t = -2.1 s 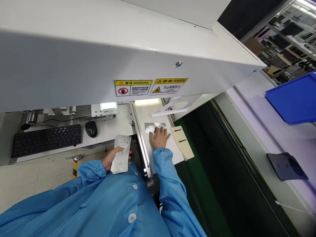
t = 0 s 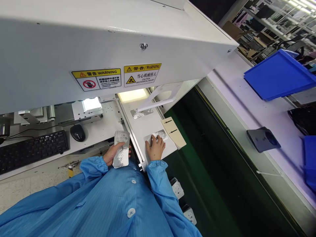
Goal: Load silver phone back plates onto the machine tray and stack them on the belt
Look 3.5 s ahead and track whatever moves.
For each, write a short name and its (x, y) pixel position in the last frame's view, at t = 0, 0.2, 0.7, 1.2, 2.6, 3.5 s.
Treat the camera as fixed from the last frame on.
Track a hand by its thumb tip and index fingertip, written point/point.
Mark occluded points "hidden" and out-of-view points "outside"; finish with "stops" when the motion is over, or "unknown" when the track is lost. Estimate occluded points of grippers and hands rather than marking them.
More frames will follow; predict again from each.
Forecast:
handful of silver back plates: (121, 149) (122, 149) (125, 150) (128, 149) (135, 153) hidden
silver phone back plate: (156, 137) (154, 135) (155, 133) (152, 130) (152, 130) hidden
silver phone back plate: hidden hidden hidden (159, 150) (153, 123) (153, 123)
left hand: (126, 143)/(130, 145) (127, 142)/(130, 143) (129, 145)/(133, 144) (132, 142)/(137, 146) (140, 152)/(141, 149) unknown
right hand: (148, 141)/(152, 135) (146, 139)/(151, 133) (145, 143)/(146, 134) (157, 158)/(153, 153) (152, 154)/(155, 146) unknown

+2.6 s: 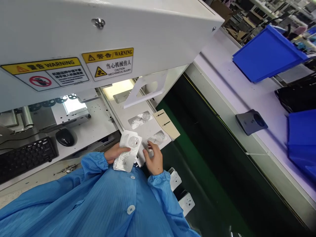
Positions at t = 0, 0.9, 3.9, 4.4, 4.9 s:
handful of silver back plates: (127, 151) hidden hidden hidden (177, 192)
silver phone back plate: (156, 140) hidden (134, 114) stops

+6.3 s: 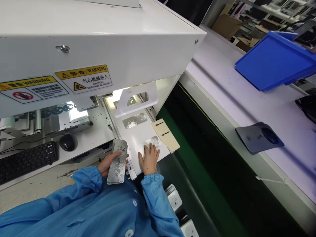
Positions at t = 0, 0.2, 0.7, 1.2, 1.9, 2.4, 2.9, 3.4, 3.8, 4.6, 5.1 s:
handful of silver back plates: (118, 162) (119, 161) (131, 174) (134, 198) (132, 193) (128, 181) (125, 175) (124, 174) (125, 179) (147, 203) (142, 200)
silver phone back plate: hidden hidden hidden (141, 210) (138, 203) (152, 182) (156, 161) (154, 159) (152, 152) stops
left hand: (123, 152)/(127, 152) (124, 152)/(128, 153) (138, 172)/(138, 165) (144, 193)/(143, 183) (138, 184)/(138, 179) (136, 174)/(135, 171) (131, 168)/(134, 167) (129, 166)/(132, 165) (131, 172)/(134, 169) (154, 201)/(153, 195) (148, 207)/(150, 197)
right hand: (141, 152)/(144, 146) (140, 152)/(144, 145) (144, 172)/(153, 159) (149, 197)/(152, 183) (145, 195)/(145, 184) (156, 181)/(157, 172) (160, 162)/(160, 156) (156, 161)/(158, 153) (145, 171)/(146, 163) (159, 207)/(160, 197) (151, 196)/(150, 188)

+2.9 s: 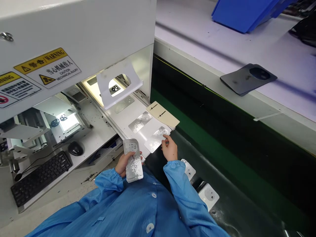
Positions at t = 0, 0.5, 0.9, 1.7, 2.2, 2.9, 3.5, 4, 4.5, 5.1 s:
handful of silver back plates: (133, 160) (132, 160) (133, 163) (160, 177) (155, 177) (153, 165) (123, 150) stops
silver phone back plate: (157, 139) (155, 138) (150, 131) stops
silver phone back plate: hidden hidden hidden hidden hidden hidden (155, 143) (154, 138) (154, 137) (153, 136)
left hand: (136, 152)/(139, 151) (134, 152)/(137, 150) (137, 155)/(140, 153) (165, 173)/(163, 170) (160, 180)/(162, 172) (160, 166)/(158, 158) (129, 146)/(130, 143) stops
right hand: (163, 141)/(162, 136) (159, 140)/(159, 134) (149, 151)/(149, 144) (171, 177)/(171, 171) (161, 171)/(160, 166) (159, 165)/(161, 156) (157, 146)/(158, 143) (153, 144)/(155, 138) (154, 141)/(157, 135) (154, 142)/(158, 133)

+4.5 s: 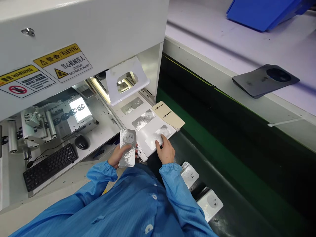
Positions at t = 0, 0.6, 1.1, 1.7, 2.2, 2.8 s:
stack of silver back plates: (188, 175) (188, 175) (188, 175) (188, 175) (188, 175) (189, 186)
stack of silver back plates: (210, 205) (210, 205) (210, 205) (210, 205) (210, 205) (205, 210)
handful of silver back plates: (127, 149) (128, 148) (128, 148) (129, 149) (150, 166) hidden
silver phone back plate: (157, 137) (157, 136) (154, 133) (155, 133) (149, 128) (149, 128)
left hand: (132, 145)/(134, 143) (134, 144)/(135, 142) (134, 144)/(135, 142) (135, 145)/(136, 143) (153, 164)/(156, 158) (192, 200)/(193, 194)
right hand: (157, 141)/(161, 135) (157, 141)/(162, 134) (156, 142)/(159, 134) (154, 142)/(159, 134) (160, 158)/(161, 149) (217, 212)/(224, 211)

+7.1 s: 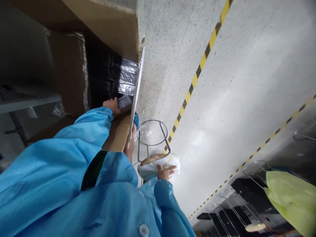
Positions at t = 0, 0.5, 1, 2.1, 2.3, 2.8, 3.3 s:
plastic-wrapped pack of back plates: (124, 103) outside hidden outside outside outside outside
left hand: (120, 111)/(116, 102) outside unknown
right hand: (162, 162)/(174, 168) outside/(186, 222) unknown

